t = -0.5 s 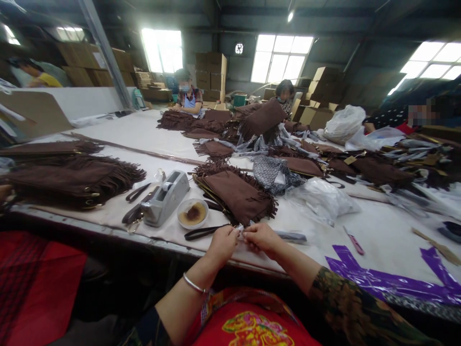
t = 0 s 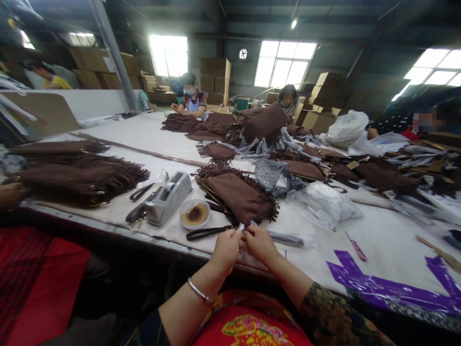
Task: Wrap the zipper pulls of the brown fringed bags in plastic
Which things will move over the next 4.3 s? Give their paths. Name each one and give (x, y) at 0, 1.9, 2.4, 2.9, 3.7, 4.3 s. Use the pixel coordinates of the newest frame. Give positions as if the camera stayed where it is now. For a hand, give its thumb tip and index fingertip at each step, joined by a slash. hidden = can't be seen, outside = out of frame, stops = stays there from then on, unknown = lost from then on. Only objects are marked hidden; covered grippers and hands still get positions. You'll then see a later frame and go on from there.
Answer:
brown fringed bag: (238, 195) (244, 168) (213, 144) stops
brown fringed bag: hidden (272, 198) (272, 198) (238, 193) (236, 192) (249, 190)
left hand: (241, 230)/(243, 240) (247, 148)/(247, 147) (247, 186)/(247, 192) (232, 234)/(233, 225) (235, 216)/(232, 212) (240, 196)/(240, 193)

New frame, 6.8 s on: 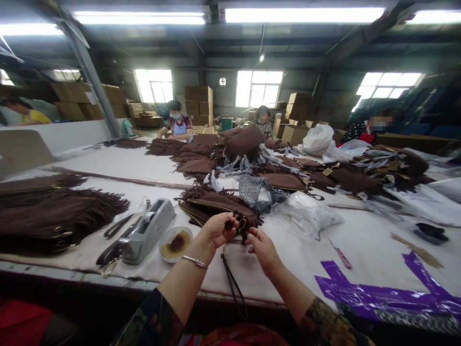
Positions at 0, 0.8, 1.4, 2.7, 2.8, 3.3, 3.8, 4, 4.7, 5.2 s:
brown fringed bag: (223, 206) (221, 208) (221, 212) (223, 214) stops
thin clear plastic strip: hidden hidden hidden (241, 251) (239, 251) (238, 250) (243, 263) (244, 264) (242, 264) (238, 267)
left hand: (233, 213)/(235, 214) (230, 230)/(232, 231) (238, 245)/(238, 247) (238, 245)/(241, 248) (240, 250)/(240, 249) (238, 245)/(237, 250) (237, 244)/(241, 244) (242, 244)/(243, 246) (242, 245)/(237, 253) (236, 256)/(234, 261)
right hand: (247, 235)/(247, 230) (263, 242)/(261, 241) (286, 229)/(280, 227) (241, 250)/(248, 255) (238, 246)/(245, 252) (239, 245)/(239, 251) (243, 267)/(249, 274) (243, 267)/(248, 274) (240, 254)/(247, 263) (235, 247)/(242, 256)

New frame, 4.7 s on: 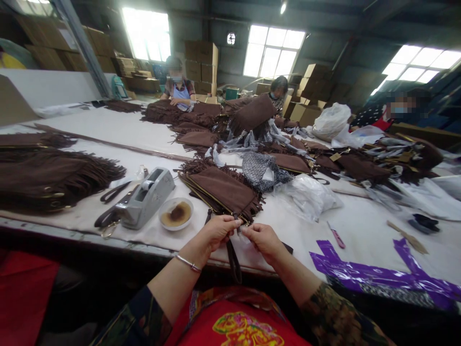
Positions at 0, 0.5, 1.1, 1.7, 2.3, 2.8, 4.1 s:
thin clear plastic strip: (243, 237) (238, 239) (246, 256) (246, 256) (246, 256) (245, 252) (230, 231)
left hand: (244, 220)/(238, 226) (237, 229)/(234, 234) (245, 219)/(243, 226) (241, 217)/(241, 225) (243, 216)/(242, 226) (241, 218)/(241, 227) (231, 216)/(228, 229)
right hand: (241, 228)/(247, 236) (236, 221)/(242, 230) (246, 242)/(248, 251) (246, 242)/(246, 249) (243, 242)/(243, 248) (242, 235)/(246, 246) (229, 228)/(233, 238)

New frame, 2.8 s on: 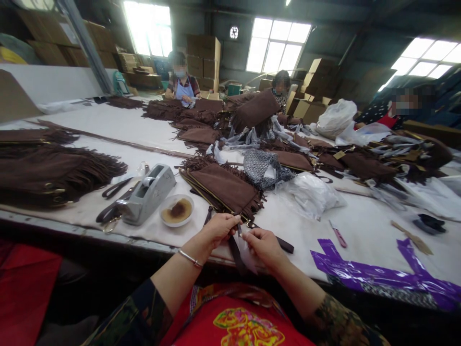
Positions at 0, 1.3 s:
thin clear plastic strip: (245, 250) (230, 229)
left hand: (242, 216)/(242, 224) (231, 213)/(228, 226)
right hand: (242, 233)/(247, 243) (229, 225)/(233, 235)

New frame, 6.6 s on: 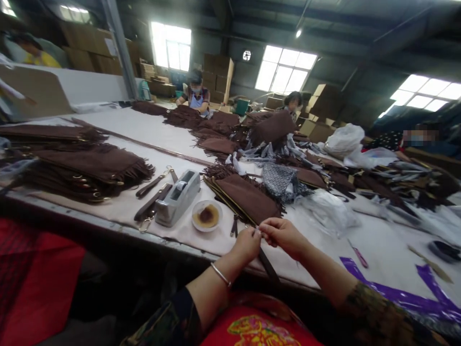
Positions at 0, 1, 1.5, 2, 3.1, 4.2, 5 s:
brown fringed bag: (247, 198) (253, 199) stops
right hand: (259, 227)/(260, 234) (252, 233)/(264, 237) (258, 229)/(264, 238) (264, 238)/(265, 241) (270, 232)/(264, 228) (261, 236)/(261, 239) (261, 230)/(261, 233)

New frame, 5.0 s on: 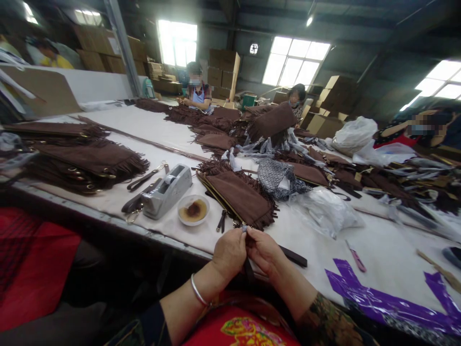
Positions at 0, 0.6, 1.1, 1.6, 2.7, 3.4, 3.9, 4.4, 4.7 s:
brown fringed bag: (241, 196) (240, 196) (242, 195) (244, 195) (246, 189) (243, 185) stops
thin clear plastic strip: (244, 230) (245, 226) (246, 233) (236, 238) (229, 216) stops
thin clear plastic strip: hidden hidden hidden hidden hidden hidden (282, 180) (290, 177) (279, 235)
left hand: (246, 235)/(247, 238) (245, 229)/(246, 237) (245, 231)/(246, 234) (244, 223)/(240, 225) (257, 233)/(260, 241) (256, 233)/(255, 233) unknown

